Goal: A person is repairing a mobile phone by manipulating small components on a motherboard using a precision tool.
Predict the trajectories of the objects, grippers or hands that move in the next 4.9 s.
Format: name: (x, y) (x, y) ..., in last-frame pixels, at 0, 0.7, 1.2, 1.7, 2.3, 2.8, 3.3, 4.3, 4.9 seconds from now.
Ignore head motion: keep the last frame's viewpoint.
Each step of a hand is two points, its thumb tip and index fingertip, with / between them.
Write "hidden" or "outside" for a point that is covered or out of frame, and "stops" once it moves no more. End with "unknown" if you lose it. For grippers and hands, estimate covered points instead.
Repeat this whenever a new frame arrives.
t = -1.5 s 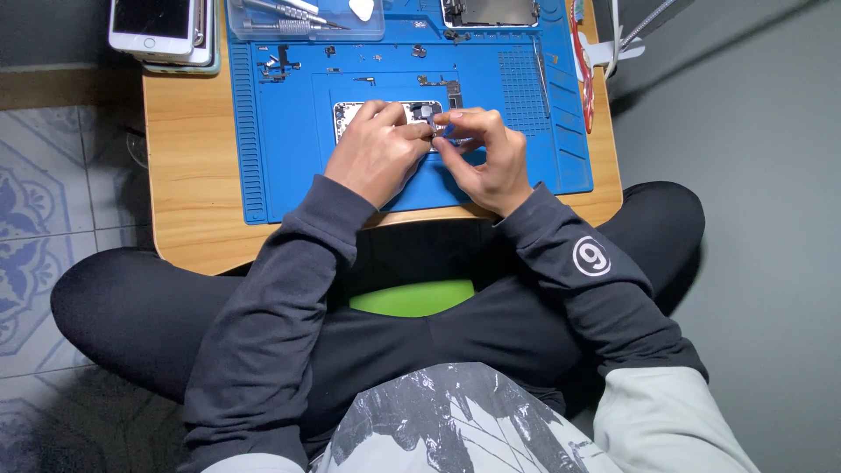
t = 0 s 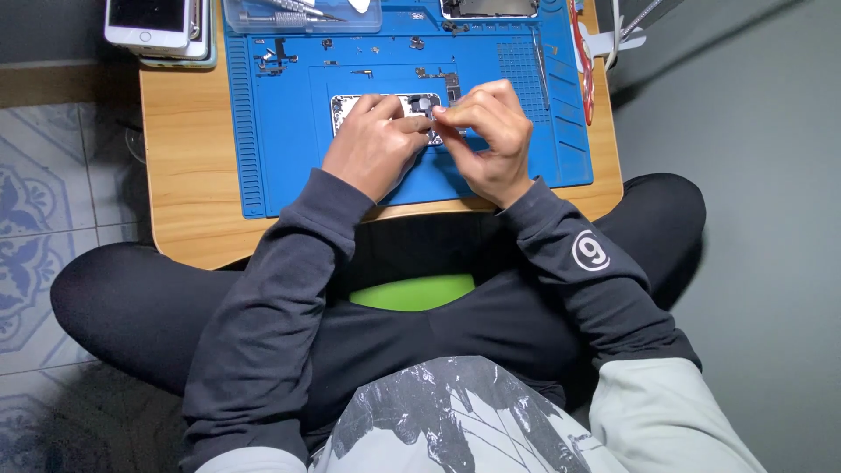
small blue screwdriver: hidden hidden hidden hidden hidden (451, 120) (449, 121) (474, 105) (463, 103)
right hand: (435, 126)/(435, 120) (443, 118)/(447, 111) (429, 120)/(431, 104) (429, 120)/(441, 112) (431, 121)/(438, 99) (433, 123)/(439, 103) (435, 122)/(444, 101) (461, 109)/(481, 85) (462, 108)/(485, 102)

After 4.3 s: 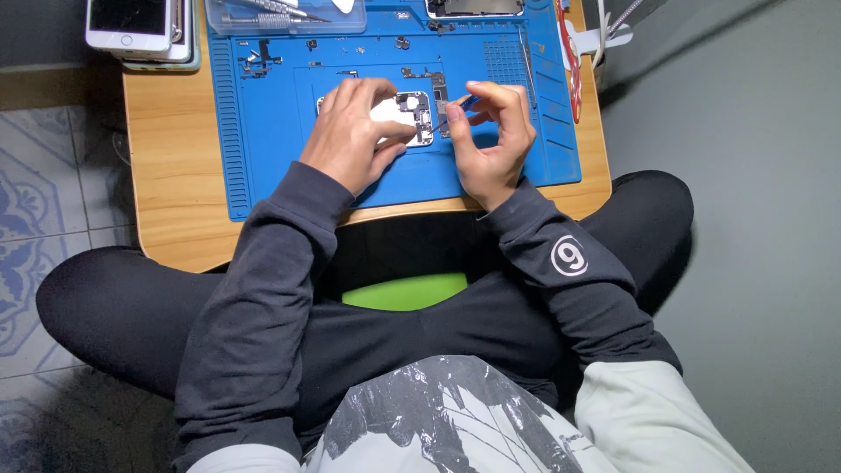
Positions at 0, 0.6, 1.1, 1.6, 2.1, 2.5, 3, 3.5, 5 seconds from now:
small blue screwdriver: (464, 104) (453, 101) (430, 50) (350, 15) outside outside outside outside hidden
curved metal tweezers: (527, 67) (527, 67) (527, 67) (527, 67) (527, 67) (527, 67) (535, 68) (484, 107) (391, 145)
left hand: (400, 141)/(409, 130) (400, 141)/(408, 124) (395, 138)/(409, 112) (396, 146)/(395, 129) (400, 147)/(408, 123) (402, 149)/(406, 131) (402, 152)/(408, 135) (343, 105)/(352, 88) (333, 102)/(340, 89)
right hand: (451, 108)/(470, 84) (452, 107)/(474, 100) (433, 57)/(438, 43) outside outside (524, 41)/(529, 44) (537, 73)/(529, 69) (464, 105)/(470, 86) (373, 153)/(373, 150)

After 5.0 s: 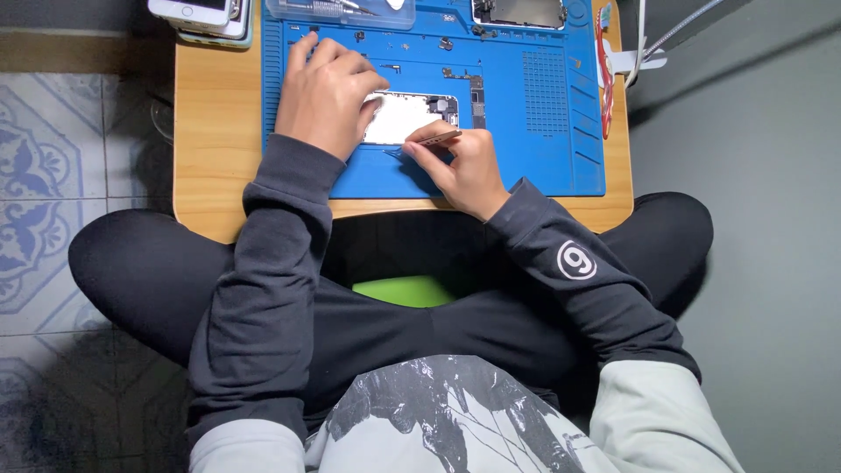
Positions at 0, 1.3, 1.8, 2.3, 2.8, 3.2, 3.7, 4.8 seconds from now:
curved metal tweezers: (431, 141) (491, 113) (494, 115) (495, 122) (493, 126) (491, 125) (491, 129) (516, 108)
left hand: (371, 95)/(381, 83) (421, 110)/(422, 109) (419, 109)/(420, 113) (420, 107)/(419, 112) (422, 108)/(422, 111) (423, 108)/(423, 110) (424, 107)/(421, 113) (426, 115)/(429, 113)
right hand: (409, 147)/(409, 144) (460, 114)/(463, 106) (461, 118)/(468, 110) (457, 124)/(469, 110) (456, 125)/(464, 115) (455, 123)/(464, 114) (454, 125)/(463, 119) (473, 110)/(481, 97)

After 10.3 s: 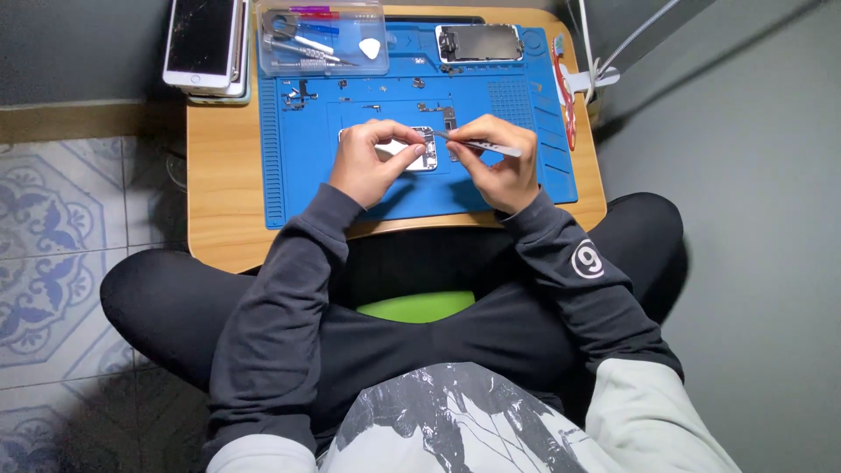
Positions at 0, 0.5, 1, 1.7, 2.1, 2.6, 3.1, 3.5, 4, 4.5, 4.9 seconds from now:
curved metal tweezers: (476, 143) (479, 153) (480, 155) (480, 159) (478, 162) (478, 161) (478, 156) (473, 142) (470, 132) (467, 135) (467, 138)
left hand: (417, 150)/(420, 144) (419, 144)/(419, 138) (420, 145)/(419, 140) (419, 149)/(415, 145) (418, 151)/(414, 146) (419, 150)/(415, 146) (418, 150)/(415, 145) (417, 157)/(419, 150) (379, 146)/(388, 143) (315, 111)/(314, 113) (279, 136)/(281, 132)

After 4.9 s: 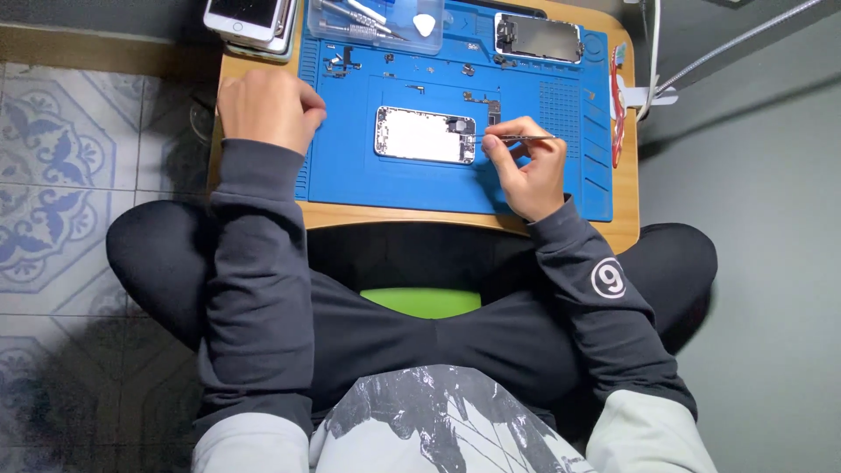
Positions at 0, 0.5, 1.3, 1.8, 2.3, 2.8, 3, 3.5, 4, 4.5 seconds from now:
left hand: (309, 104)/(312, 99) (296, 107)/(300, 110) (322, 102)/(310, 101) (445, 130)/(448, 129) (452, 133)/(458, 131) (452, 140)/(456, 134) stops
right hand: (487, 139)/(487, 134) (488, 136)/(489, 131) (490, 131)/(492, 126) (486, 140)/(489, 134) (477, 144)/(483, 135) stops

